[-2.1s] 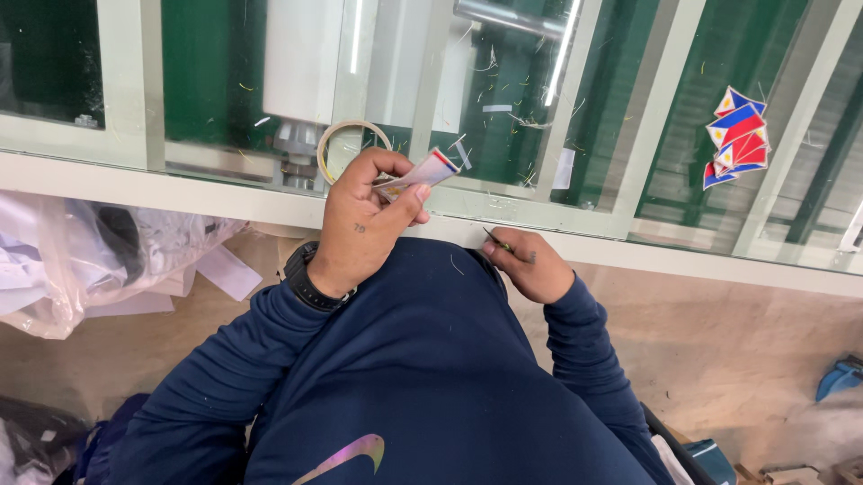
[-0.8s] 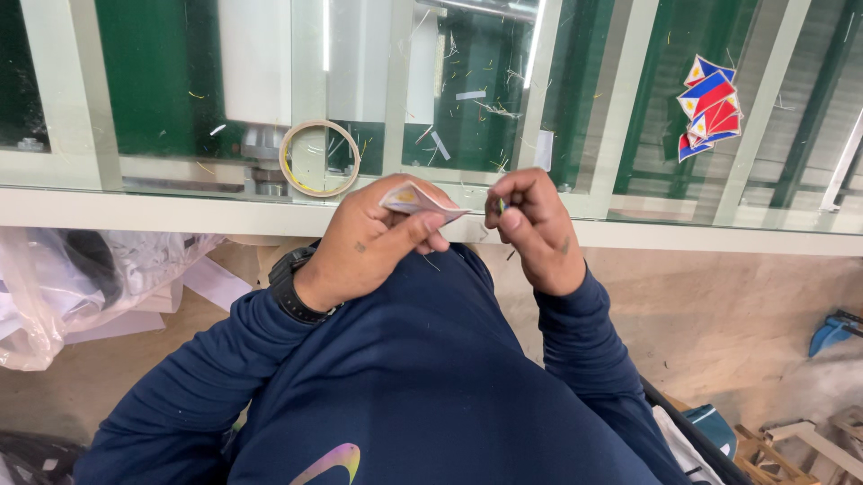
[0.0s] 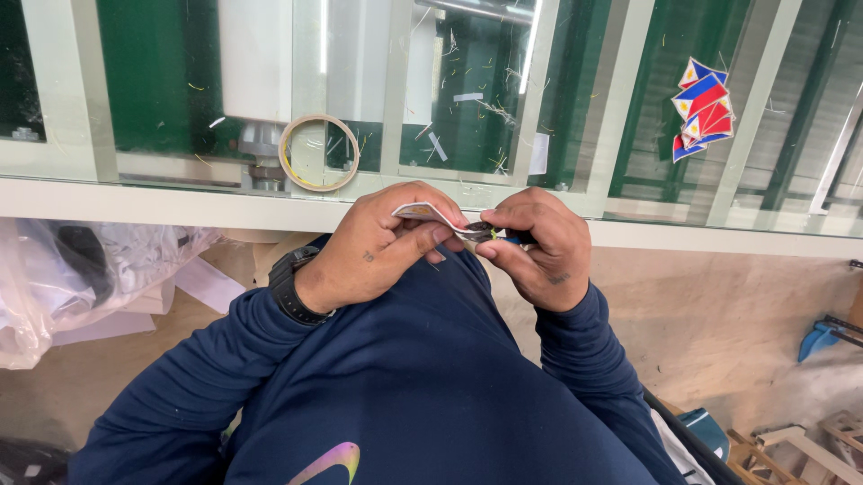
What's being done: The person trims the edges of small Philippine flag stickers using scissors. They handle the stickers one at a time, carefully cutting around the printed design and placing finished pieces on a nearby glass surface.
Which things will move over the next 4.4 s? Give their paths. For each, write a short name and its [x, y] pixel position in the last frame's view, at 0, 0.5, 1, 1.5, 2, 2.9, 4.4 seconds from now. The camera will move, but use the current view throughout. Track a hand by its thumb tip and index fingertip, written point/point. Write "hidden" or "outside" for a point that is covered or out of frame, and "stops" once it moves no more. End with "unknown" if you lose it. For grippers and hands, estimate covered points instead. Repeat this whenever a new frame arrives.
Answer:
Philippine flag patch: [431, 214] [431, 203] [425, 195] [426, 192] [428, 193] [435, 200] [450, 191]
black thread snips: [495, 233] [521, 204] [512, 187] [527, 176] [491, 211] [485, 219] [502, 185]
left hand: [441, 231]/[458, 221] [440, 213]/[450, 207] [421, 192]/[442, 191] [418, 193]/[426, 188] [415, 204]/[410, 185] [423, 209]/[418, 192] [449, 204]/[448, 181]
right hand: [471, 247]/[490, 215] [517, 214]/[521, 192] [513, 200]/[509, 178] [507, 169]/[498, 175] [487, 226]/[486, 196] [478, 226]/[479, 207] [474, 193]/[476, 180]

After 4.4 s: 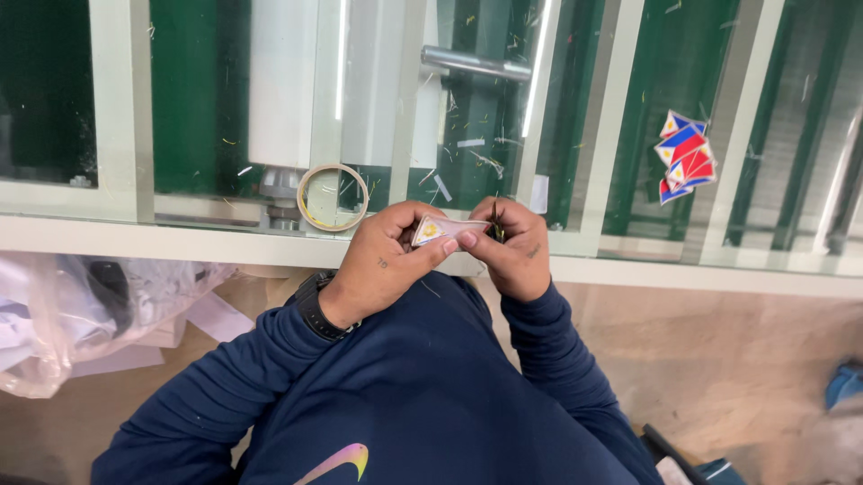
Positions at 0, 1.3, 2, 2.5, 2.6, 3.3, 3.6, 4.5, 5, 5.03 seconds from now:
Philippine flag patch: [449, 230] [456, 225] [458, 227] [467, 230] [468, 229] [467, 237] [467, 236] [452, 238] [448, 248] [448, 248]
black thread snips: [496, 225] [500, 233] [501, 232] [513, 236] [513, 236] [510, 233] [513, 232] [522, 213] [490, 228] [489, 228]
left hand: [448, 242]/[447, 221] [456, 246]/[459, 235] [459, 246]/[457, 245] [469, 249]/[463, 250] [471, 250]/[466, 248] [473, 246]/[473, 248] [475, 244]/[471, 247] [445, 238]/[459, 236] [434, 244]/[450, 240] [434, 244]/[450, 240]
right hand: [471, 232]/[473, 220] [484, 233]/[509, 207] [478, 236]/[504, 208] [494, 248]/[514, 208] [493, 249]/[509, 207] [498, 246]/[505, 214] [497, 239]/[509, 213] [499, 224]/[513, 190] [477, 237]/[494, 202] [477, 237]/[494, 202]

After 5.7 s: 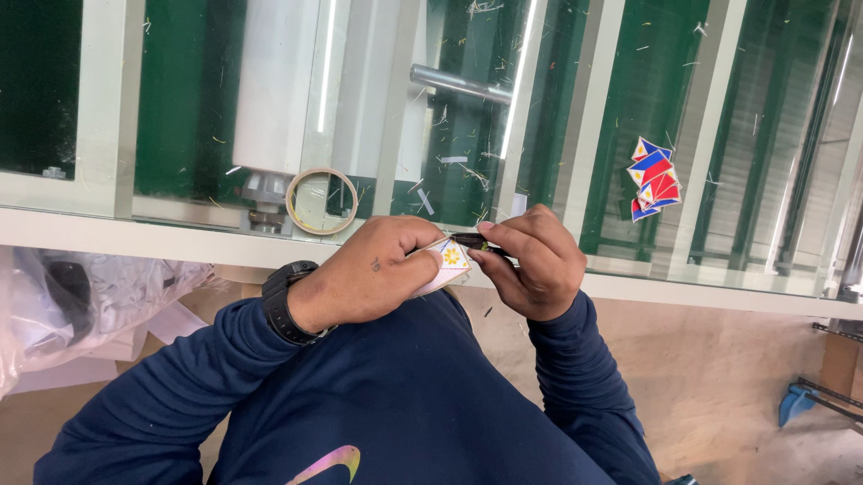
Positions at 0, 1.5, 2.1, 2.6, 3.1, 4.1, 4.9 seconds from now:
Philippine flag patch: [446, 264] [445, 267] [445, 269] [449, 257] [421, 218] [294, 235] [347, 217]
black thread snips: [481, 244] [488, 250] [486, 255] [495, 244] [484, 141] hidden [431, 206]
left hand: [435, 255]/[436, 271] [448, 264]/[455, 258] [445, 267]/[453, 265] [446, 259]/[450, 257] [409, 219]/[412, 199] [283, 229]/[294, 182] [322, 217]/[323, 194]
right hand: [468, 249]/[487, 226] [478, 266]/[486, 229] [478, 271]/[485, 237] [489, 257]/[501, 231] [458, 153]/[455, 161] [329, 268]/[327, 237] [428, 206]/[394, 211]

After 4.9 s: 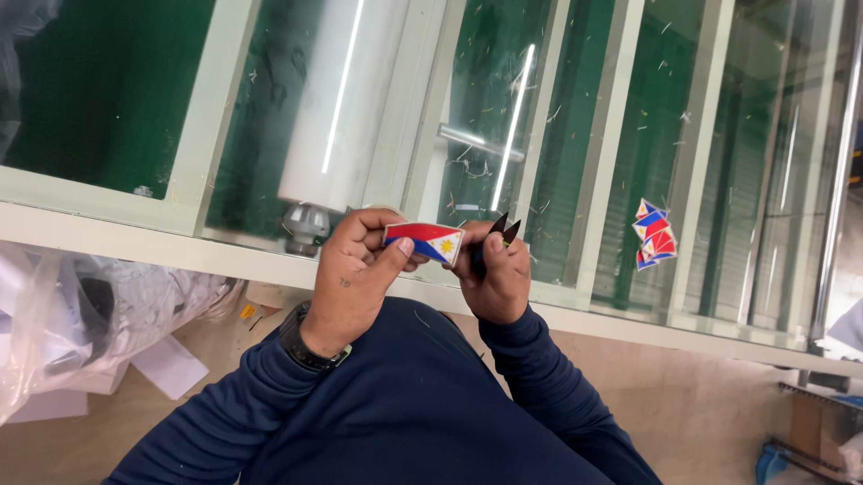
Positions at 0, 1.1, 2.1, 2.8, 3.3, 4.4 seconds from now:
Philippine flag patch: [423, 242] [391, 244] [296, 228] [354, 265] hidden [380, 231]
black thread snips: [498, 237] [461, 214] [443, 249] [451, 294] [452, 303] [441, 245]
roll of double-sided tape: hidden hidden [416, 218] [429, 253] [487, 284] [429, 232]
left hand: [404, 241]/[403, 222] [374, 257]/[375, 223] [331, 228]/[330, 203] [352, 279]/[385, 254] [488, 246]/[494, 231] [399, 239]/[401, 231]
right hand: [497, 236]/[462, 240] [444, 216]/[427, 226] [420, 252]/[425, 246] [439, 299]/[438, 281] [435, 306]/[436, 284] [434, 257]/[443, 232]

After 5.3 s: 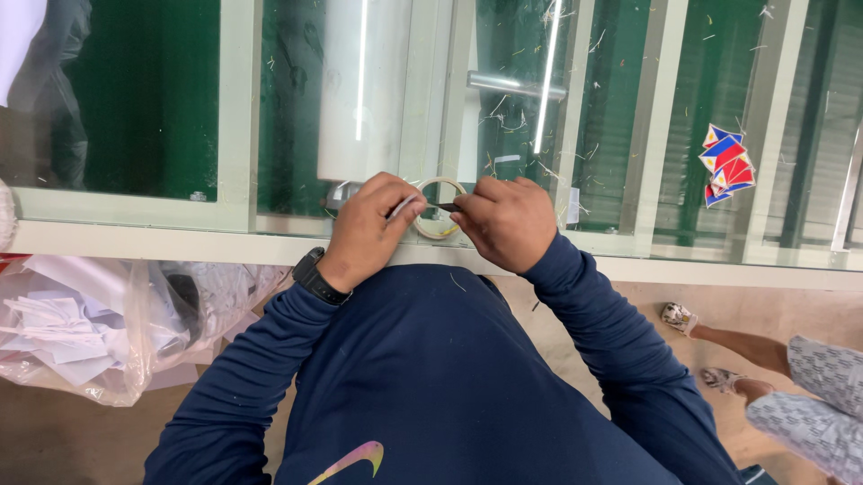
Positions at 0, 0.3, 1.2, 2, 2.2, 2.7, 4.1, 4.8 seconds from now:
Philippine flag patch: [402, 206] [383, 189] [436, 220] [439, 217] [447, 209] [446, 212] [455, 203] [472, 238]
black thread snips: [450, 207] [513, 189] [511, 280] [459, 271] [458, 264] [466, 262] [464, 251] [494, 226]
small white piece of tape: hidden hidden [482, 222] [445, 218] [450, 213] [451, 213] [458, 204] [470, 239]
left hand: [421, 202]/[420, 196] [412, 185]/[420, 188] [441, 224]/[457, 216] [425, 212]/[462, 201] [420, 203]/[461, 208] [433, 226]/[451, 190] [450, 194]/[459, 199] [463, 209]/[469, 230]
right hand: [456, 216]/[462, 202] [474, 203]/[475, 176] [494, 224]/[501, 227] [463, 235]/[455, 222] [467, 223]/[456, 216] [463, 225]/[463, 212] [478, 209]/[462, 203] [493, 238]/[491, 211]

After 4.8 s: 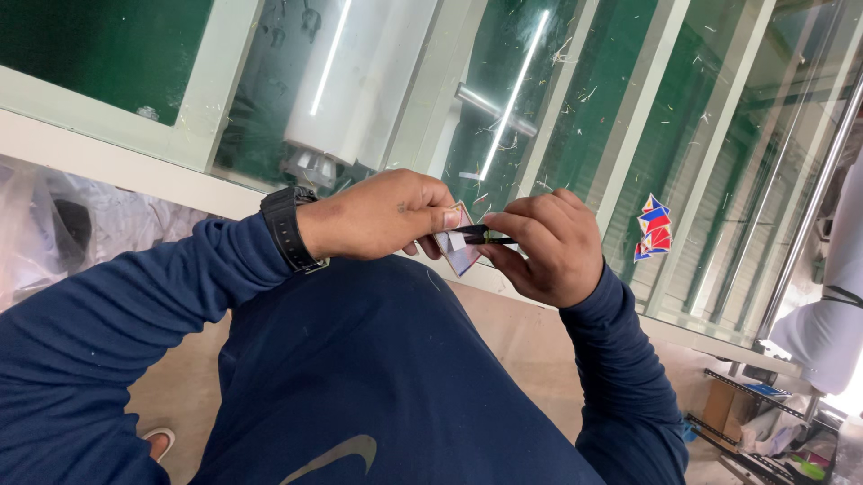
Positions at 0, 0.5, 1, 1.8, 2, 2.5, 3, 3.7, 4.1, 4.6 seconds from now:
Philippine flag patch: [458, 241] [459, 248] [460, 248] [432, 264] [422, 233] [425, 213] [429, 212] [427, 218] stops
black thread snips: [485, 234] [477, 240] [476, 243] [450, 251] [459, 245] [478, 226] [477, 230] [474, 228] [470, 230] [527, 218]
small white piece of tape: [456, 241] [457, 249] [459, 251] [434, 254] [445, 247] [456, 222] [450, 226] [449, 228] [449, 231] hidden
left hand: [460, 211]/[455, 233] [462, 221]/[456, 243] [464, 222]/[458, 244] [435, 233]/[427, 253] [422, 207]/[429, 219] [416, 190]/[421, 192] [432, 224]/[425, 193] [441, 230]/[430, 196] [443, 233]/[433, 195] [444, 235]/[438, 190]
right hand: [479, 246]/[490, 220] [479, 254]/[485, 225] [479, 254]/[485, 230] [451, 262]/[459, 242] [457, 251]/[470, 236] [467, 226]/[491, 218] [467, 224]/[489, 225] [467, 227]/[486, 226] [466, 229]/[484, 230] [515, 214]/[538, 218]

